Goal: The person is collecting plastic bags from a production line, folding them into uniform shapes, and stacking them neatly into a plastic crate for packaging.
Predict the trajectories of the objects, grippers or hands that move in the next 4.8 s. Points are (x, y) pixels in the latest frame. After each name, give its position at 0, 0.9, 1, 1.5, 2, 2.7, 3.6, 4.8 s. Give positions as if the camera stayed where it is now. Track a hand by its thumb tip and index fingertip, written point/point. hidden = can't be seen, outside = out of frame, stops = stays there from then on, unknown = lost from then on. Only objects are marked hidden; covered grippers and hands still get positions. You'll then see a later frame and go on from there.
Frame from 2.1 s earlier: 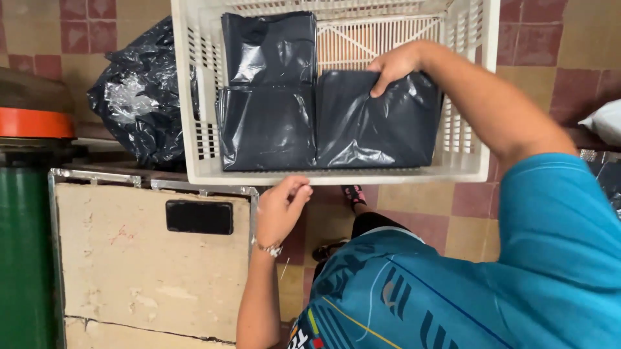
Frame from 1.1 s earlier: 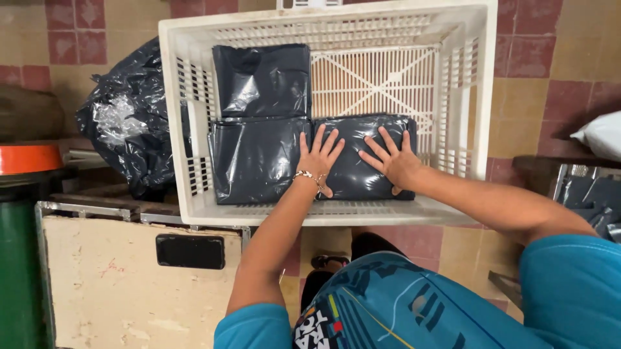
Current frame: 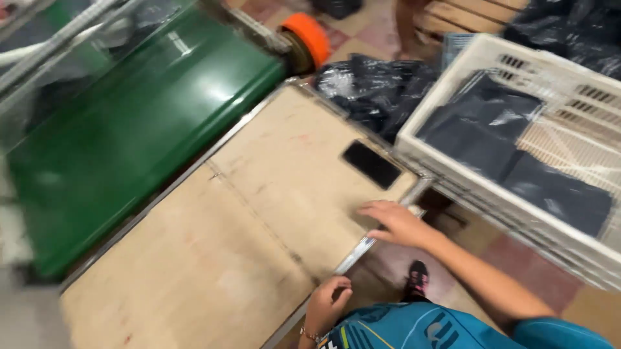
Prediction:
black plastic bag batch: hidden hidden hidden hidden hidden (52, 163) outside (143, 321)
left hand: (349, 292)/(350, 284) (192, 315)/(190, 317) (193, 315)/(192, 318) (190, 316)/(189, 318) (177, 281)/(177, 279) (107, 234)/(121, 226) unknown
right hand: (366, 236)/(360, 214) (273, 267)/(274, 239) (273, 267)/(274, 239) (272, 265)/(273, 237) (261, 215)/(263, 202) (222, 133)/(222, 142) (205, 333)/(196, 309) (254, 299)/(248, 272)

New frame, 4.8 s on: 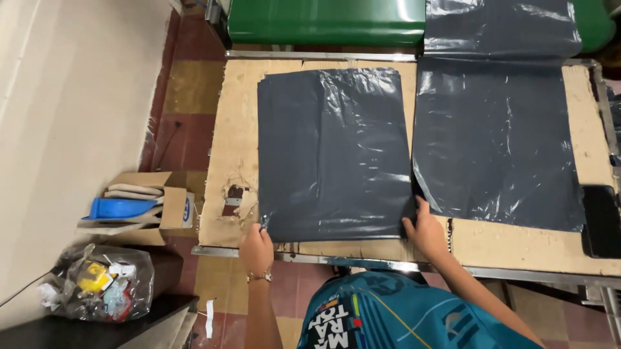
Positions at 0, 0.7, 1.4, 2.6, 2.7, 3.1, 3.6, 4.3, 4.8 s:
black plastic bag batch: (335, 155) (334, 157) (336, 190) (357, 205) (360, 206) (322, 203) (316, 200) stops
black plastic bag batch: (497, 111) (497, 111) (497, 111) (497, 111) (497, 111) (497, 111) (493, 113) (504, 110) (533, 225)
left hand: (266, 227)/(260, 227) (348, 166)/(342, 153) (260, 151)/(268, 152) (308, 184)/(315, 205) (308, 189)/(302, 195) (290, 187)/(278, 182) (470, 221)/(464, 186) (480, 216)/(470, 189) (418, 289)/(404, 294)
right hand: (405, 220)/(417, 195) (374, 101)/(384, 70) (401, 213)/(395, 213) (382, 246)/(373, 246) (388, 237)/(381, 237) (443, 232)/(437, 225) (543, 159)/(587, 159) (609, 144)/outside outside

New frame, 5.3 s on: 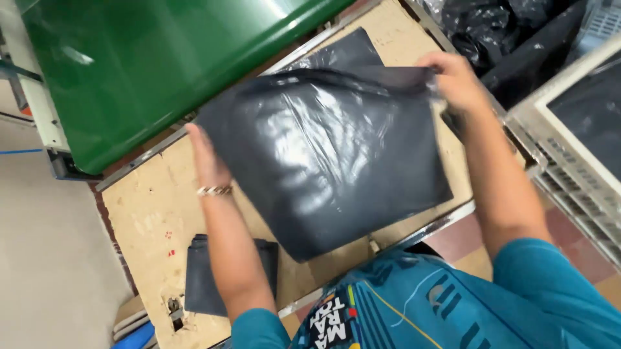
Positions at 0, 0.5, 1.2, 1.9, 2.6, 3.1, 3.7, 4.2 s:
black plastic bag batch: (215, 278) (215, 278) (215, 278) (215, 278) (215, 278) (215, 278) (215, 278) (236, 274)
black plastic bag batch: (330, 155) (338, 134) (339, 142) (352, 182) (389, 193) (406, 171) (300, 244) (227, 295)
left hand: (193, 131)/(223, 121) (269, 145)/(263, 149) (293, 138)/(310, 131) (307, 206)/(286, 200) (357, 183)/(373, 191) (367, 155)/(351, 154) (243, 305)/(229, 302) (196, 285)/(180, 291)
right hand: (417, 80)/(418, 76) (374, 68)/(385, 58) (367, 72)/(376, 72) (435, 202)/(418, 182) (405, 239)/(397, 235) (433, 188)/(422, 197) (325, 253)/(315, 237) (265, 286)/(269, 265)

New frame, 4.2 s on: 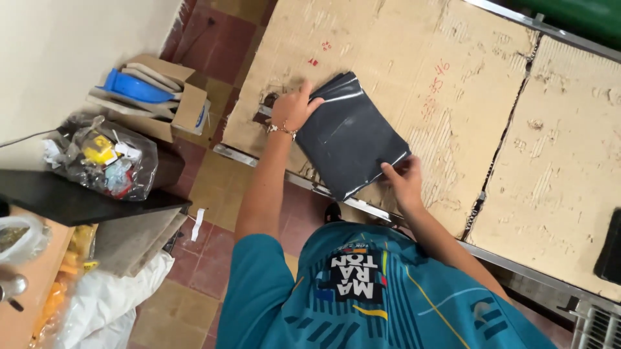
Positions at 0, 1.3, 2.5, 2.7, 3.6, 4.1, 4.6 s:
black plastic bag batch: (347, 132) (487, 219) hidden hidden hidden hidden hidden
black plastic bag batch: (351, 138) (599, 272) outside outside outside outside hidden
left hand: (324, 103)/(309, 93) (586, 212)/(592, 189) outside outside (571, 303)/(567, 300) unknown
right hand: (381, 165)/(397, 154) (537, 242)/(545, 219) outside outside outside outside (489, 185)/(513, 176)

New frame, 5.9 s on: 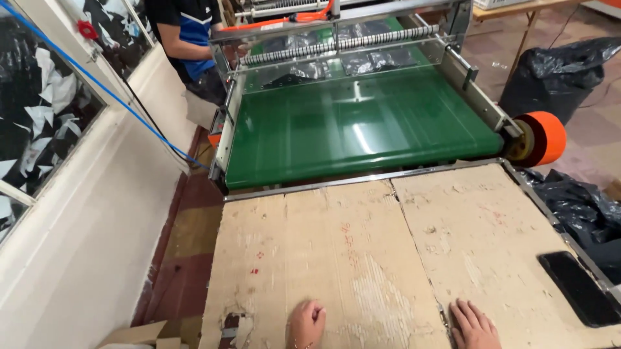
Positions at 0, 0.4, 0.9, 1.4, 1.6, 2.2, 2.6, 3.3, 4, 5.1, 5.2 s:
black plastic bag batch: (289, 60) (289, 60) (289, 60) (289, 60) (289, 60) (289, 60) (304, 127) (252, 312) (302, 267) (294, 255) (294, 255)
black plastic bag batch: (374, 48) (374, 48) (374, 48) (374, 48) (374, 48) (374, 48) (412, 121) (434, 206) stops
left hand: (322, 311)/(319, 313) (322, 308)/(319, 315) (324, 303)/(317, 310) (316, 293)/(316, 302) (316, 243)/(319, 246) (295, 179)/(306, 180) (286, 201)/(291, 212) outside (256, 319)/(239, 327) (264, 336)/(253, 335) (256, 332)/(247, 328)
right hand: (451, 328)/(452, 301) (453, 325)/(454, 306) (447, 295)/(458, 298) (451, 284)/(452, 284) (438, 225)/(436, 223) (428, 157)/(414, 165) (424, 186)/(423, 191) (367, 347)/outside (367, 257)/(374, 250) (383, 293)/(393, 274) (385, 292)/(393, 273)

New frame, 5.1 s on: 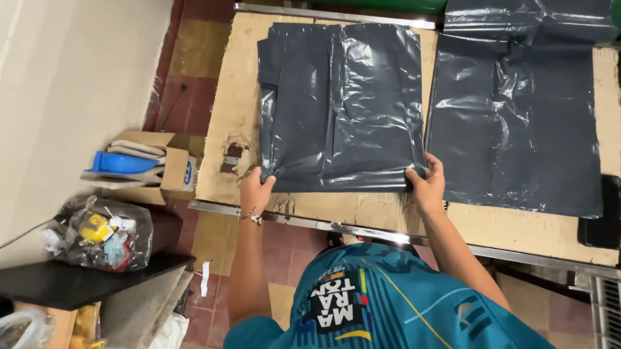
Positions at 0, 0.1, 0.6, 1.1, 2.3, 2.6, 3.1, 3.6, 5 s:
black plastic bag batch: (342, 109) (341, 108) (347, 112) (353, 106) (366, 118) (352, 144) (356, 156) (355, 156) (335, 156)
black plastic bag batch: (514, 102) (514, 102) (514, 102) (514, 102) (514, 102) (514, 102) (514, 102) (514, 102) (535, 88)
left hand: (274, 177)/(263, 173) (266, 172)/(257, 165) (270, 179)/(257, 168) (292, 104)/(270, 94) (276, 85)/(310, 94) (252, 107)/(267, 110) (349, 156)/(341, 124) (288, 208)/(284, 207) (427, 188)/(444, 165)
right hand: (406, 169)/(424, 153) (409, 169)/(425, 153) (407, 179)/(426, 156) (359, 159)/(362, 129) (407, 97)/(407, 94) (403, 180)/(396, 171) (343, 153)/(354, 122) (319, 218)/(319, 182) (571, 152)/(611, 146)

